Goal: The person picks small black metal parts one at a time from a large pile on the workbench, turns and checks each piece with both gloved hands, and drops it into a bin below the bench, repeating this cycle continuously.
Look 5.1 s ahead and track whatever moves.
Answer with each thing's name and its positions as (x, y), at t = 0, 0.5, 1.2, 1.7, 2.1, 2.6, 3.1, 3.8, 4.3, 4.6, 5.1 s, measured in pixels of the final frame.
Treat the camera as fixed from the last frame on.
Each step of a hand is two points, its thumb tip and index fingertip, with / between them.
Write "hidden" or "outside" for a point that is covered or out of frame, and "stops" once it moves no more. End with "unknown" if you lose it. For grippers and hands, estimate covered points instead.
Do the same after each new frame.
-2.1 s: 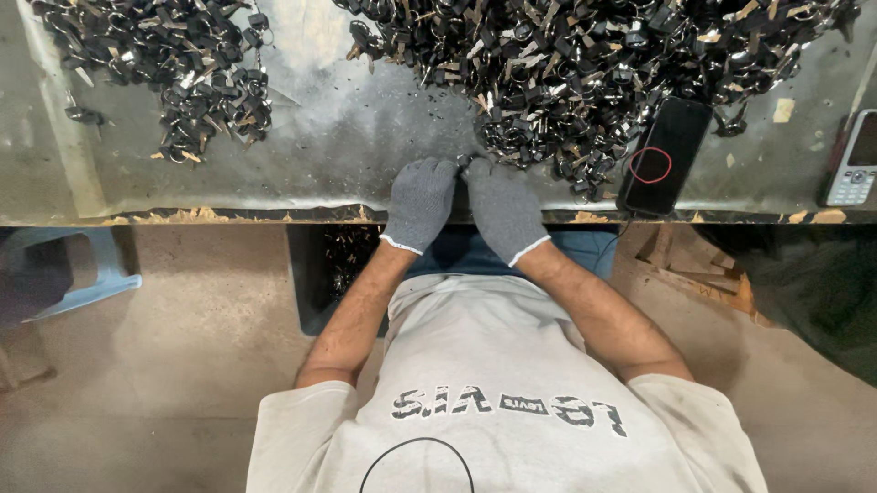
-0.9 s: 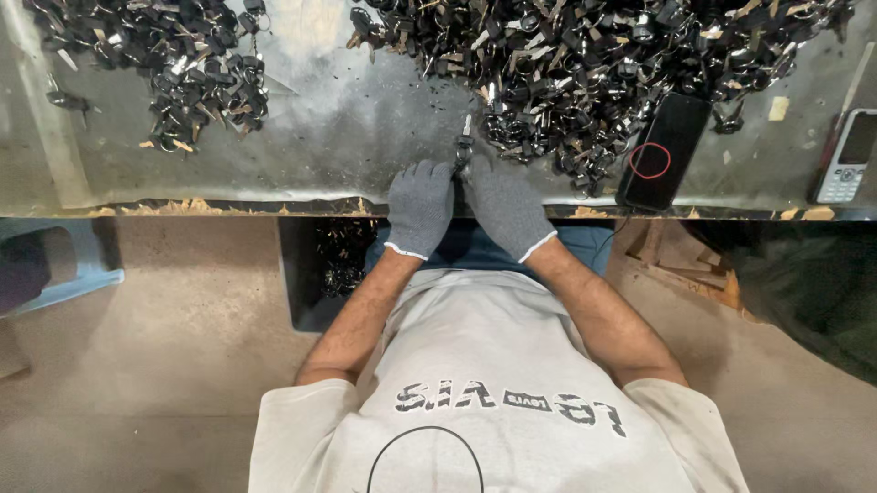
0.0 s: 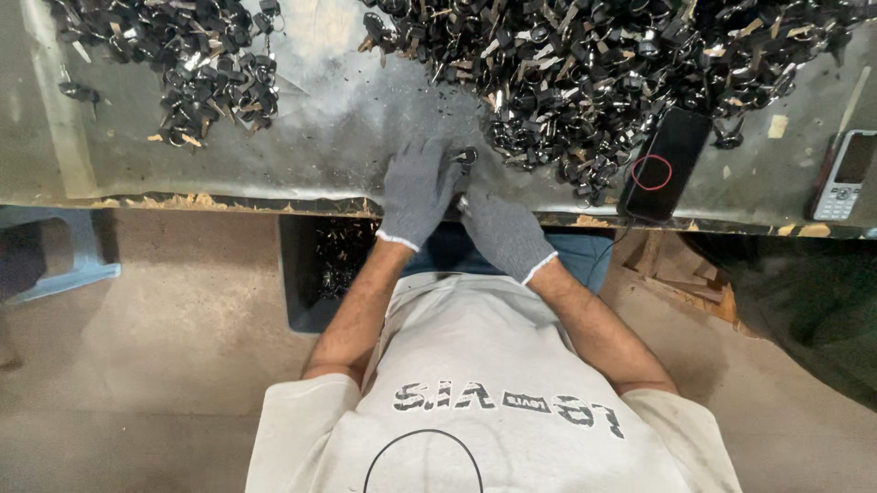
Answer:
black-headed keys on ring: (465, 159) (464, 158) (462, 161) (467, 175) (435, 151) hidden hidden hidden hidden hidden hidden
black-headed keys on ring: hidden hidden hidden hidden hidden (415, 105) (458, 164) (463, 161) (459, 156) (463, 156) (465, 166)
small metal blade tool: (463, 201) (474, 173) (474, 165) (468, 187) (480, 171) (477, 187) (470, 173) (481, 167) (468, 173) (461, 177) (465, 187)
left hand: (456, 166)/(448, 144) (455, 179)/(454, 167) (454, 182)/(447, 150) (457, 191)/(448, 192) (431, 164)/(422, 168) (427, 108)/(423, 93) (447, 180)/(447, 160) (445, 177)/(453, 161) (445, 175)/(452, 145) (447, 179)/(457, 156) (453, 188)/(443, 189)
right hand: (466, 216)/(472, 183) (470, 188)/(486, 174) (469, 178)/(479, 156) (471, 196)/(479, 190) (479, 189)/(490, 172) (478, 197)/(490, 183) (466, 192)/(483, 173) (477, 188)/(485, 151) (470, 189)/(475, 173) (468, 189)/(479, 175) (477, 201)/(491, 180)

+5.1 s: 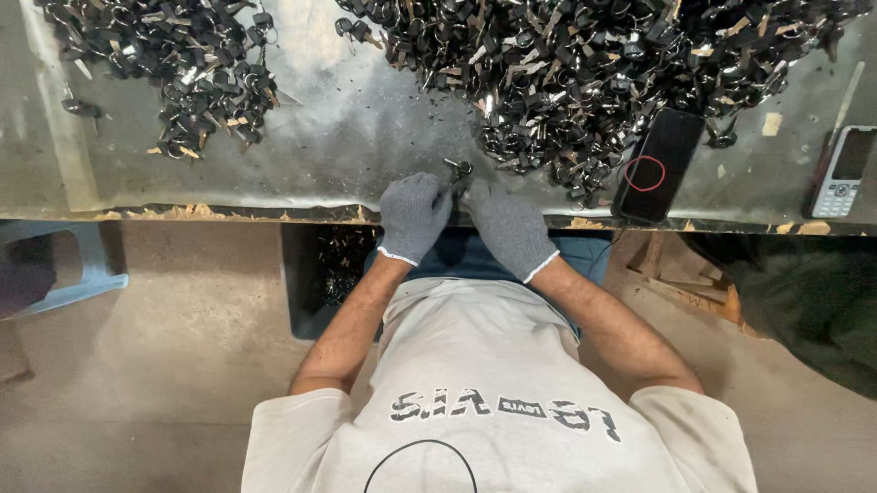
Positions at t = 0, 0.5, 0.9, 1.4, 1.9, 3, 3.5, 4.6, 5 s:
black-headed keys on ring: (460, 171) (455, 169) (461, 169) (460, 169) (457, 153) (462, 172) hidden hidden hidden
black-headed keys on ring: (354, 29) (354, 29) (354, 29) (354, 29) (354, 29) (354, 29) (346, 27) (468, 172) (464, 171)
small metal blade tool: (461, 192) (464, 204) (484, 182) (467, 174) hidden hidden (465, 177) hidden hidden
left hand: (449, 193)/(439, 194) (445, 185)/(441, 174) (444, 182)/(440, 167) (445, 183)/(448, 172) (438, 183)/(442, 154) (453, 187)/(441, 186) (353, 27)/(341, 2) (451, 188)/(455, 176) (449, 190)/(454, 162)
right hand: (474, 206)/(487, 184) (472, 215)/(477, 162) (480, 207)/(492, 178) (468, 196)/(477, 183) (466, 196)/(471, 179) (473, 192)/(484, 179) (463, 188)/(474, 162) (479, 192)/(487, 170) (477, 196)/(481, 177)

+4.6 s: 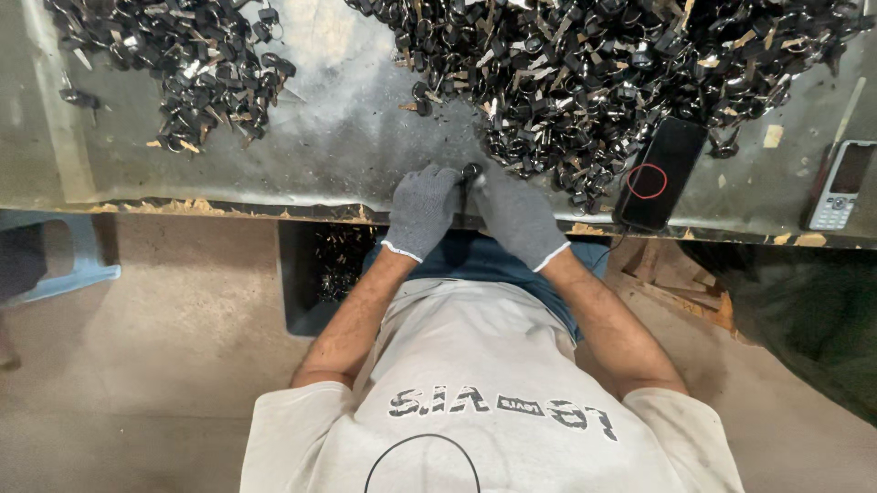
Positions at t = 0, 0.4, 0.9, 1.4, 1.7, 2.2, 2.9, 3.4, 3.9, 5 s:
black-headed keys on ring: (470, 174) (466, 173) (472, 181) (460, 175) (460, 170) (462, 158) (464, 164) (465, 168) (468, 170) (454, 167)
small metal blade tool: hidden hidden (480, 192) (472, 195) (466, 191) (469, 184) (473, 174) (473, 181) (472, 189) (473, 180)
left hand: (453, 190)/(457, 177) (450, 191)/(456, 163) (454, 192)/(447, 188) (452, 195)/(446, 189) (465, 176)/(463, 160) (452, 183)/(453, 170) (457, 185)/(456, 176) (450, 189)/(460, 167) (455, 187)/(453, 182) (433, 176)/(433, 162)
right hand: (480, 194)/(489, 172) (478, 198)/(482, 179) (478, 210)/(489, 192) (468, 214)/(476, 157) (470, 208)/(481, 186) (475, 186)/(485, 178) (468, 193)/(478, 171) (471, 198)/(479, 185) (476, 201)/(483, 182) (476, 197)/(483, 165)

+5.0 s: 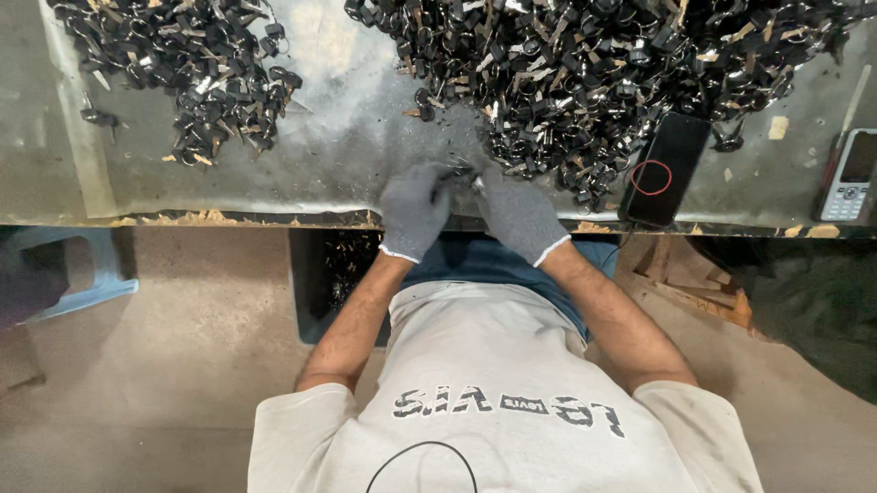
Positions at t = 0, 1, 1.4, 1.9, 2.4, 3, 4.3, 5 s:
black-headed keys on ring: (425, 105) (468, 161) (472, 170) (465, 169) (469, 171) (468, 172) (468, 171) (474, 178)
left hand: (439, 180)/(438, 167) (457, 188)/(457, 167) (454, 187)/(459, 173) (460, 185)/(455, 155) (458, 193)/(459, 183) (456, 198)/(468, 178) (468, 190)/(451, 171) (459, 202)/(470, 180)
right hand: (481, 200)/(488, 169) (473, 208)/(481, 172) (480, 191)/(489, 188) (489, 200)/(494, 187) (476, 202)/(486, 187) (480, 199)/(489, 181) (483, 207)/(498, 176) (488, 207)/(492, 184)

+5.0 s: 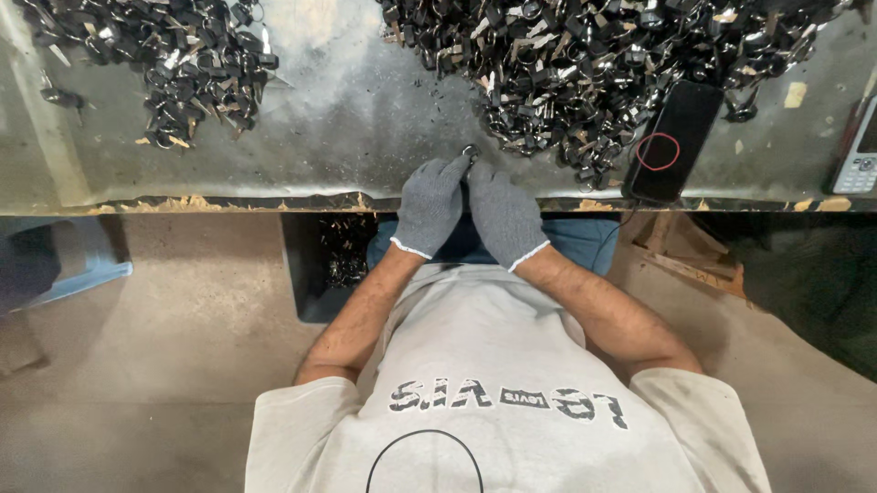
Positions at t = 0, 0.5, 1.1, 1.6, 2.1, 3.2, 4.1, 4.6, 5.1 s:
black-headed keys on ring: hidden hidden hidden hidden hidden hidden (455, 105) (472, 139) (459, 141)
small metal blade tool: (478, 163) (474, 157) (475, 163) (475, 168) (477, 159) (477, 142) (476, 151) stops
left hand: (456, 179)/(466, 156) (456, 179)/(458, 149) (483, 148)/(471, 125) (450, 169)/(445, 140) (449, 171)/(451, 156) (447, 168)/(450, 145) (478, 98)/(459, 107) (461, 149)/(476, 128) (455, 159)/(455, 150)
right hand: (485, 184)/(489, 159) (481, 187)/(491, 174) (485, 200)/(486, 153) (472, 181)/(487, 166) (471, 179)/(479, 151) (467, 157)/(481, 140) (471, 192)/(469, 152) (477, 175)/(487, 152) (478, 162)/(489, 159)

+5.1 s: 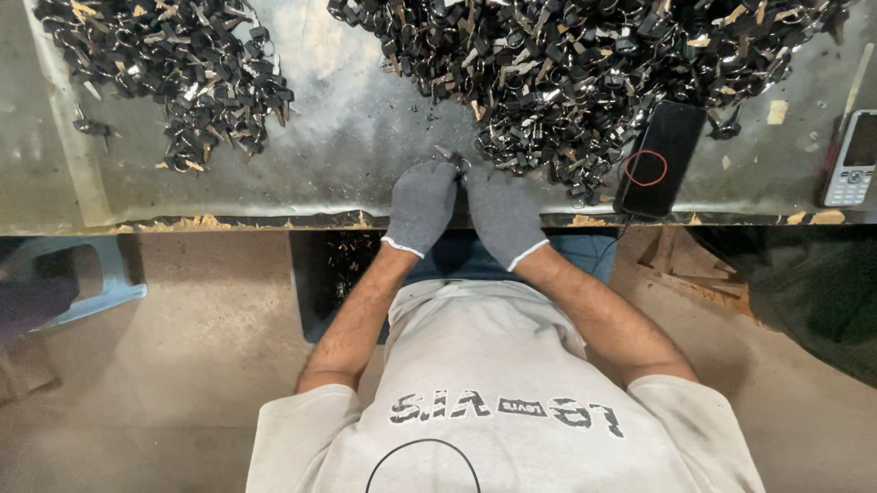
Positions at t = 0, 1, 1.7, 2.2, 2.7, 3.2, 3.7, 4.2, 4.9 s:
black-headed keys on ring: hidden hidden hidden (477, 162) (461, 161) (455, 162) (455, 170) (452, 166) (459, 175)
small metal blade tool: (471, 177) (466, 175) (474, 181) (483, 195) (475, 187) (467, 179) hidden hidden hidden
left hand: (453, 180)/(454, 171) (445, 181)/(450, 161) (445, 185)/(436, 185) (466, 168)/(476, 129) (451, 179)/(452, 171) (455, 180)/(455, 172) (449, 188)/(454, 176) (447, 191)/(449, 155) (452, 193)/(440, 195)
right hand: (477, 183)/(487, 180) (459, 194)/(470, 178) (468, 201)/(478, 185) (480, 207)/(487, 182) (477, 188)/(479, 177) (465, 186)/(477, 164) (474, 186)/(477, 160) (476, 199)/(483, 170) (472, 205)/(482, 195)

